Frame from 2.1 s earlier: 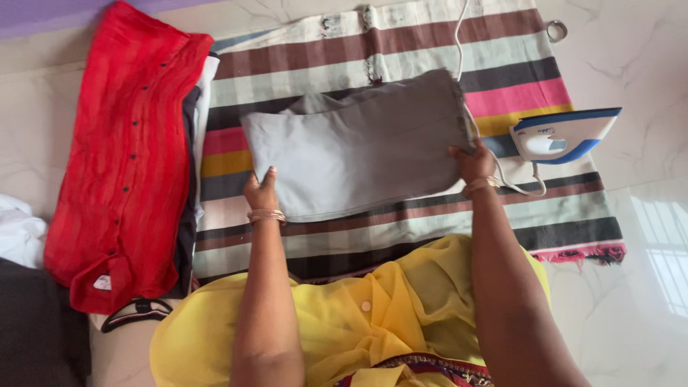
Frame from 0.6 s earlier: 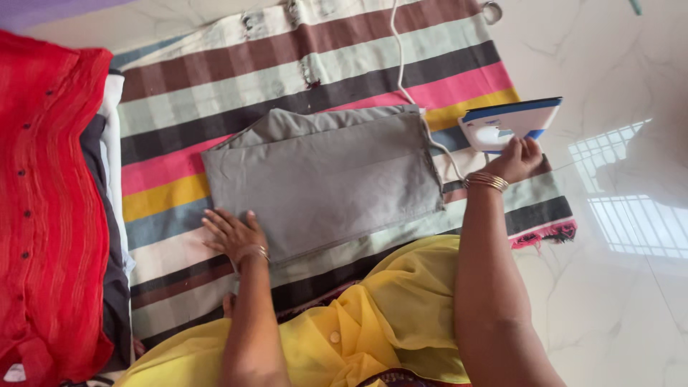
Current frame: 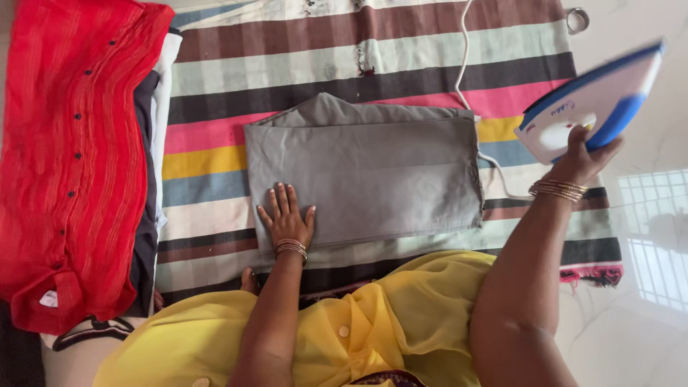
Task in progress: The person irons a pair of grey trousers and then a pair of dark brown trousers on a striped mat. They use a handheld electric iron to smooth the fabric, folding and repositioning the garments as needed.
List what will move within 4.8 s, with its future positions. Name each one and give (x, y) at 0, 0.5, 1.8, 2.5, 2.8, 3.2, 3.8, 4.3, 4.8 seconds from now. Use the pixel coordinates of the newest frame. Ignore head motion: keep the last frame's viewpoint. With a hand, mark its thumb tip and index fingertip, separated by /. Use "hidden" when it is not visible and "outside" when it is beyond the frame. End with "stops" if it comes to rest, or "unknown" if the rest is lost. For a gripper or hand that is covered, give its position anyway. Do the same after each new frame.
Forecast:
blue and white electric iron: (589, 108) (393, 169) (434, 136) (415, 183) (388, 165) (361, 201) (309, 181) (281, 168) (302, 144)
left hand: (312, 207)/(288, 185) (312, 208)/(288, 186) (310, 208)/(285, 185) (310, 206)/(287, 182) (310, 211)/(285, 187) (276, 263)/(268, 241) (272, 261)/(264, 238) (272, 258)/(264, 247) (271, 256)/(265, 243)
right hand: (578, 127)/(604, 119) (398, 166)/(387, 137) (446, 130)/(434, 95) (435, 179)/(406, 156) (401, 159)/(372, 139) (373, 193)/(339, 174) (316, 179)/(280, 160) (293, 162)/(257, 141) (311, 137)/(284, 104)

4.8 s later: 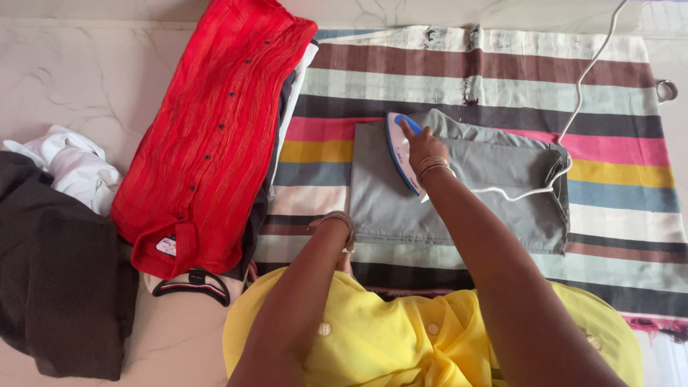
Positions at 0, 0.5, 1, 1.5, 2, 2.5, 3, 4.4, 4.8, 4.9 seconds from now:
blue and white electric iron: (411, 154) (394, 162) (438, 191) (497, 199) (516, 204) (527, 199) (528, 194) outside (681, 218) (682, 221)
left hand: (349, 252)/(339, 241) (345, 250)/(339, 236) (342, 249)/(339, 231) (341, 253)/(341, 231) (344, 252)/(344, 223) (344, 256)/(349, 229) stops
right hand: (419, 150)/(403, 118) (406, 159)/(383, 132) (451, 186)/(425, 160) (516, 193)/(496, 165) (529, 199)/(523, 171) (540, 196)/(537, 167) (549, 192)/(540, 160) (667, 227)/outside (659, 229)/outside (660, 232)/outside

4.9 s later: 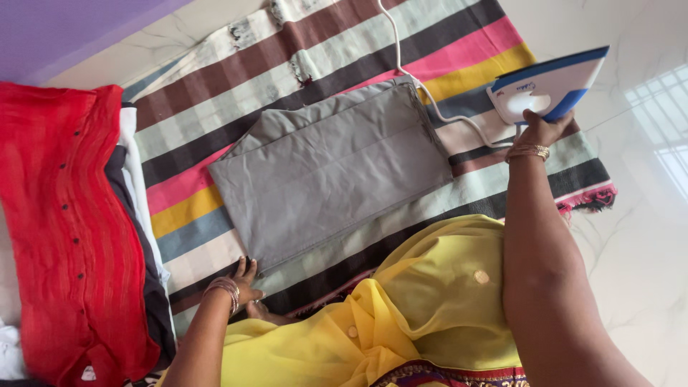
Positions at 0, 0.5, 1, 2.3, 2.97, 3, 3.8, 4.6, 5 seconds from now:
grey trousers: (331, 172) (314, 173) (313, 179) outside outside outside outside stops
blue and white electric iron: (544, 89) (490, 69) stops
left hand: (262, 296)/(253, 262) (254, 238)/(226, 245) (247, 241)/(244, 244) outside (105, 323)/(117, 328) (108, 323)/(119, 330) (311, 292)/(280, 259) (325, 295)/(323, 297) (284, 296)/(269, 279)
right hand: (527, 113)/(572, 95) (424, 140)/(436, 136) (401, 158)/(420, 154) (28, 162)/outside (289, 280)/(281, 252) (293, 287)/(285, 260) (409, 248)/(407, 234) (451, 214)/(447, 200) (287, 276)/(272, 267)

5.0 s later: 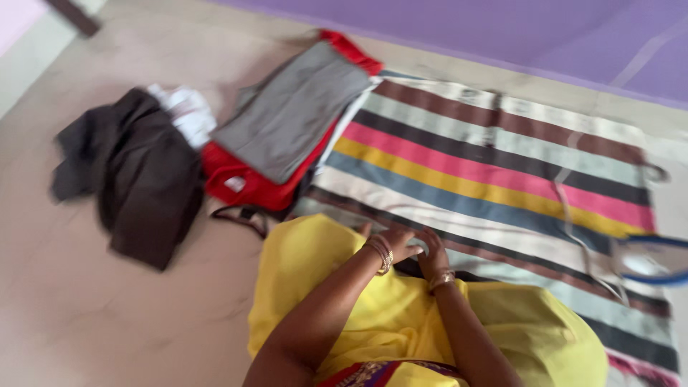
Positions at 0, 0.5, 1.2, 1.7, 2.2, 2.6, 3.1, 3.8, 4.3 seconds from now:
dark brown trousers: (148, 181) (148, 181) (166, 153) (208, 141) (359, 246) (323, 257) (328, 235) (468, 252) (499, 227)
left hand: (420, 251)/(412, 234) (239, 180)/(222, 171) (192, 221)/(187, 220) (340, 206)/(338, 190) (301, 261)/(276, 214) (239, 260)/(234, 271) (207, 167)/(219, 134) (453, 188)/(448, 179) (525, 226)/(532, 186)
right hand: (418, 245)/(417, 230) (422, 240)/(416, 232) (418, 237)/(415, 229) (390, 236)/(419, 201) (669, 304)/(625, 295) (526, 276)/(521, 268) (583, 305)/(583, 293) (550, 327)/(587, 322) (441, 255)/(452, 237)

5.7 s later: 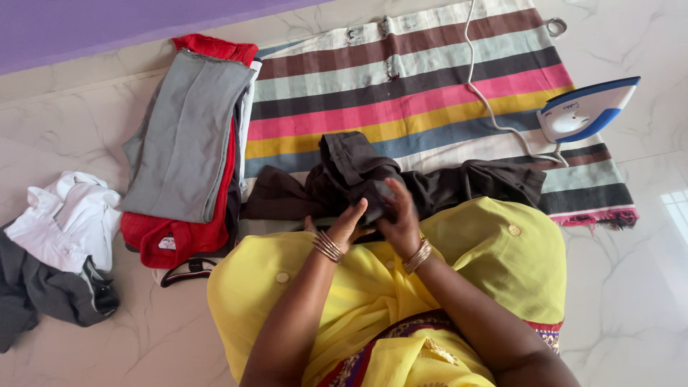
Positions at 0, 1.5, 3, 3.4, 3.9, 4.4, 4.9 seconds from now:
dark brown trousers: (371, 188) (313, 157) (338, 119) stops
left hand: (359, 201)/(368, 198) (223, 181)/(237, 142) (237, 156)/(231, 154) (283, 185)/(265, 163) (278, 199)/(263, 172) (266, 185)/(266, 184) (262, 192)/(267, 186)
right hand: (381, 219)/(393, 184) (407, 187)/(452, 148) (455, 172)/(462, 144) (469, 150)/(477, 143) (506, 115)/(504, 106) (505, 127)/(501, 120) (527, 149)/(525, 156)

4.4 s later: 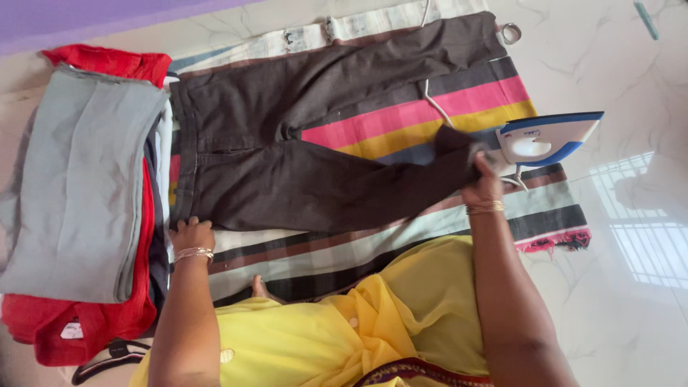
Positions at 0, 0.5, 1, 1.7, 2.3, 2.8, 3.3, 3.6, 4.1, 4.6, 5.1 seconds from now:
blue and white electric iron: (546, 139) (546, 139) (546, 139) (546, 139) (546, 139) (546, 139) (546, 139) (546, 139) (546, 139) (541, 148) (643, 113)
left hand: (208, 229)/(209, 226) (204, 240)/(210, 230) (214, 238)/(216, 231) (278, 265)/(266, 260) (344, 305)/(330, 300) (381, 282)/(374, 256) (391, 276)/(386, 263) (394, 273)/(387, 260) (405, 262)/(395, 266) (367, 175)/(361, 163) (374, 181)/(364, 169)
right hand: (481, 153)/(475, 143) (501, 169)/(498, 176) (539, 189)/(542, 178) (504, 224)/(507, 212) (500, 363)/(508, 329) outside (542, 270)/(542, 242) (511, 260)/(521, 237) (533, 255)/(535, 237) (535, 175)/(553, 163) (633, 137)/(645, 132)

